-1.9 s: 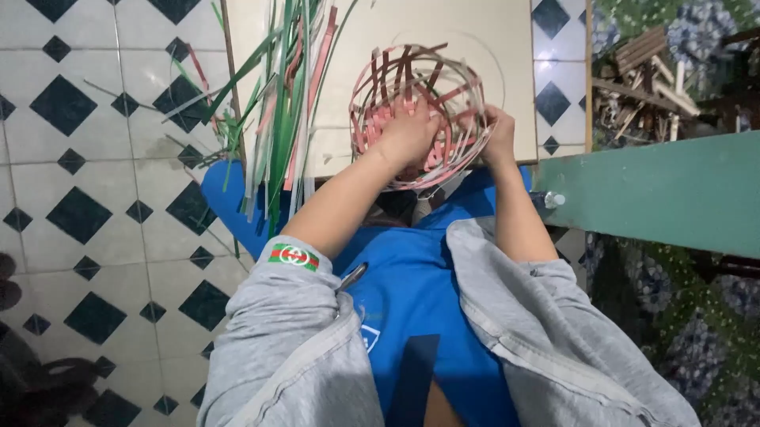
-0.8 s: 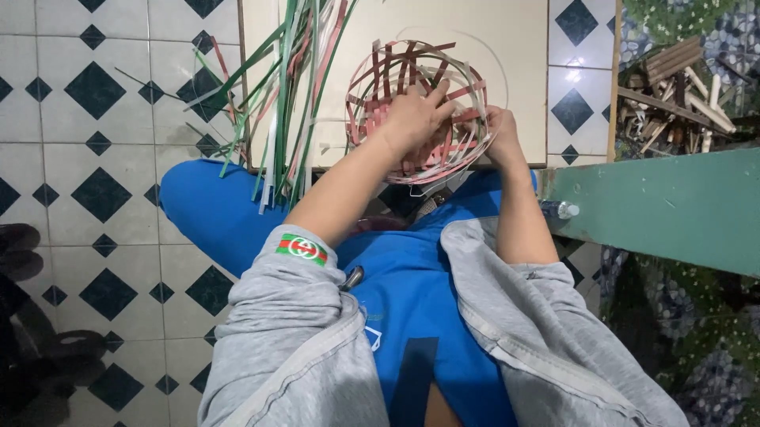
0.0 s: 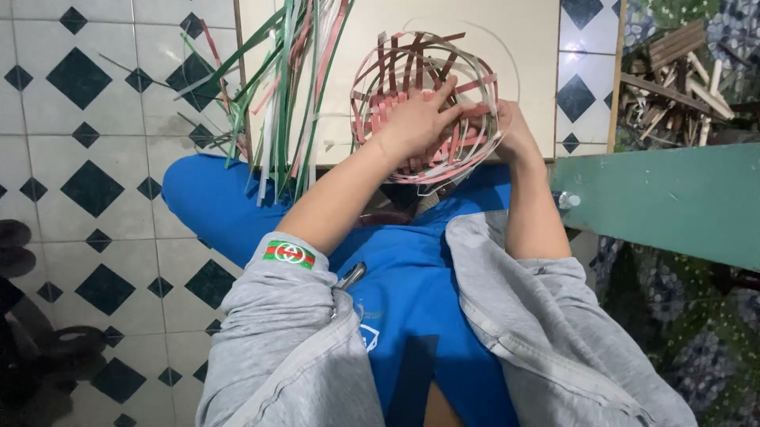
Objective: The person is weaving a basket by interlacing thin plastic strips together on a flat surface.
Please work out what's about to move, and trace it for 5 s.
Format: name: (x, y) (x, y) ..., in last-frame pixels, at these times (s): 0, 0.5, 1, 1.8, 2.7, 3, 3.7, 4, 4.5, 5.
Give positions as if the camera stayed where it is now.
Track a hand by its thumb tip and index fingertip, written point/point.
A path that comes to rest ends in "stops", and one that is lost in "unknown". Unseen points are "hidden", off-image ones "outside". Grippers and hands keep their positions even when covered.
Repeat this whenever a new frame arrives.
left hand: (426, 131)/(471, 103) (435, 126)/(437, 118) (416, 137)/(419, 141) (406, 134)/(423, 126) (417, 146)/(421, 136) (422, 143)/(433, 123) (430, 130)/(433, 121) (440, 120)/(436, 115) (443, 116)/(438, 108) (416, 156)/(437, 119)
right hand: (472, 119)/(463, 117) (539, 80)/(545, 68) (402, 84)/(406, 88) (419, 66)/(429, 74) (441, 80)/(441, 85) (505, 46)/(503, 32) (485, 90)/(476, 94) (475, 102)/(474, 92) (476, 121)/(487, 107) (470, 125)/(478, 113)

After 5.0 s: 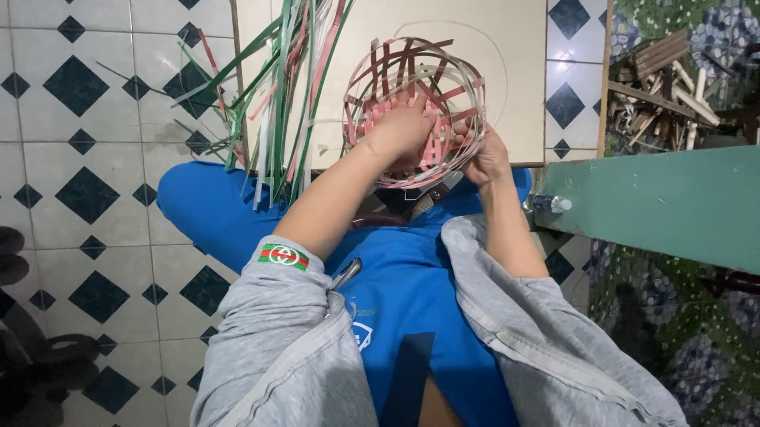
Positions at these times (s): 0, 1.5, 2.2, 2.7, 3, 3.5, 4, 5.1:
left hand: (408, 161)/(428, 125) (397, 93)/(402, 88) (396, 72)/(398, 76) (417, 139)/(411, 132) (423, 144)/(415, 136) stops
right hand: (460, 130)/(468, 119) (457, 121)/(461, 107) (459, 131)/(452, 115) (447, 133)/(455, 134) (449, 141)/(457, 137) (446, 146)/(455, 145) (442, 140)/(451, 138) (437, 143)/(449, 148)

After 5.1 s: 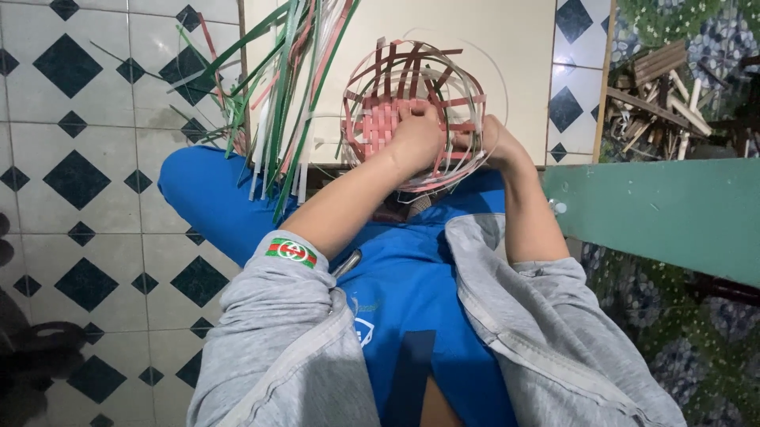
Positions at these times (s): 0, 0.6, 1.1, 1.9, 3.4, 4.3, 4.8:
pink woven plastic basket: (414, 116) (413, 117) (416, 117) (417, 115) (416, 110) (412, 101) (415, 100)
left hand: (425, 141)/(419, 133) (425, 139)/(423, 135) (432, 141)/(424, 134) (432, 137)/(429, 127) (439, 139)/(457, 132) (439, 123)/(451, 109) (435, 137)/(449, 113)
right hand: (441, 139)/(452, 144) (446, 138)/(458, 137) (463, 141)/(467, 139) (465, 105)/(467, 107) (488, 138)/(483, 132) (450, 69)/(449, 75) (446, 79)/(437, 73)

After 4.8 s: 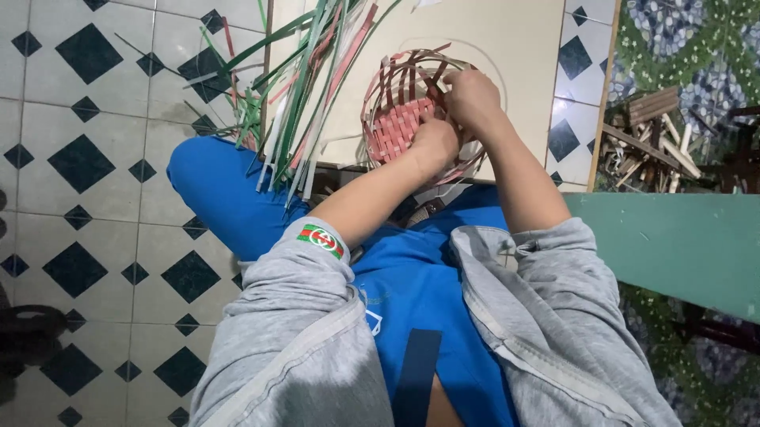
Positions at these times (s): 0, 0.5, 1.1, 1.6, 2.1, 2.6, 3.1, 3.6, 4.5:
left hand: (440, 152)/(455, 131) (439, 147)/(450, 140) (432, 148)/(443, 141) (428, 131)/(469, 121) (435, 137)/(445, 132) (443, 139)/(452, 129) (452, 132)/(445, 135) (417, 144)/(456, 150) (401, 167)/(438, 145)
right hand: (456, 99)/(447, 93) (413, 76)/(406, 66) (411, 94)/(416, 93) (424, 82)/(431, 88) (435, 84)/(441, 91) (429, 90)/(430, 84) (415, 80)/(415, 79) (462, 42)/(453, 42) (469, 95)/(461, 93)

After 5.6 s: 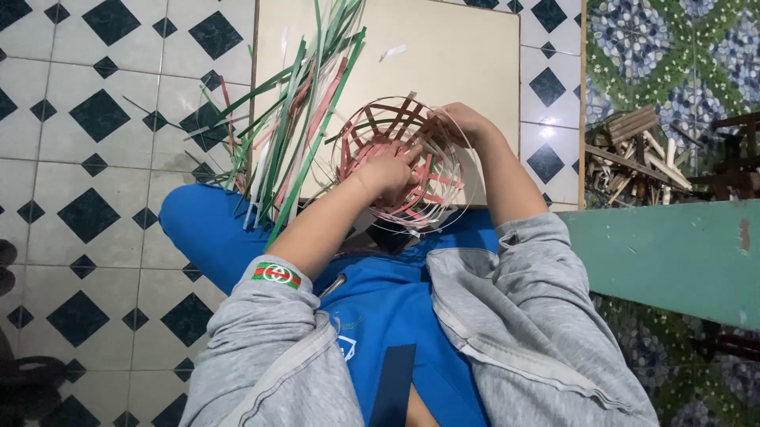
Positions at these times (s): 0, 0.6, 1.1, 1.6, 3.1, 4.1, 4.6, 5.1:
left hand: (389, 200)/(418, 185) (387, 198)/(404, 191) (385, 189)/(416, 179) (379, 190)/(406, 183) (381, 187)/(418, 173) (395, 203)/(411, 186) (401, 171)/(406, 177) (398, 188)/(403, 184)
right hand: (429, 118)/(432, 127) (432, 108)/(440, 122) (433, 118)/(421, 124) (432, 116)/(433, 117) (443, 115)/(424, 123) (440, 125)/(430, 128) (413, 125)/(413, 129) (415, 112)/(418, 105)

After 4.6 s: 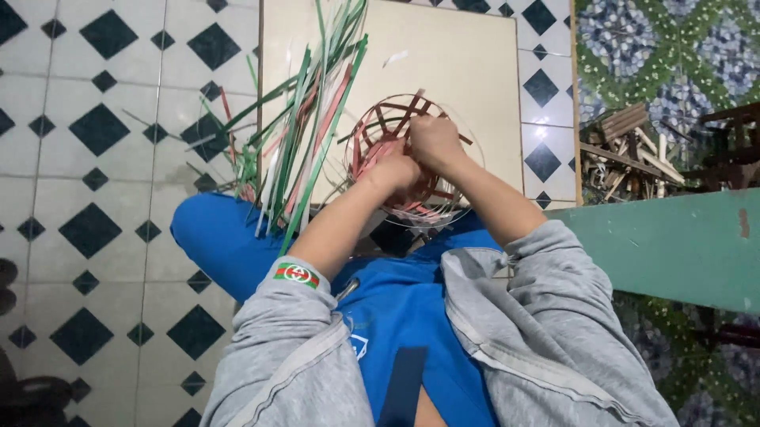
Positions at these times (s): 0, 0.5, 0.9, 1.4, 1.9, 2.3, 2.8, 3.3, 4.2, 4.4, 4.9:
left hand: (408, 176)/(413, 182) (405, 193)/(410, 189) (406, 189)/(416, 188) (395, 199)/(435, 172) (396, 206)/(436, 175) (396, 209)/(436, 174) (409, 183)/(420, 182) (414, 181)/(423, 189) (416, 186)/(424, 191) (406, 202)/(419, 184) (421, 201)/(435, 166)
right hand: (419, 130)/(418, 134) (421, 118)/(423, 110) (443, 117)/(444, 127) (448, 138)/(442, 144) (441, 128)/(450, 130) (433, 124)/(435, 133) (446, 133)/(440, 135) (432, 135)/(435, 132) (411, 140)/(416, 137) (399, 129)/(404, 132) (396, 126)/(399, 125)

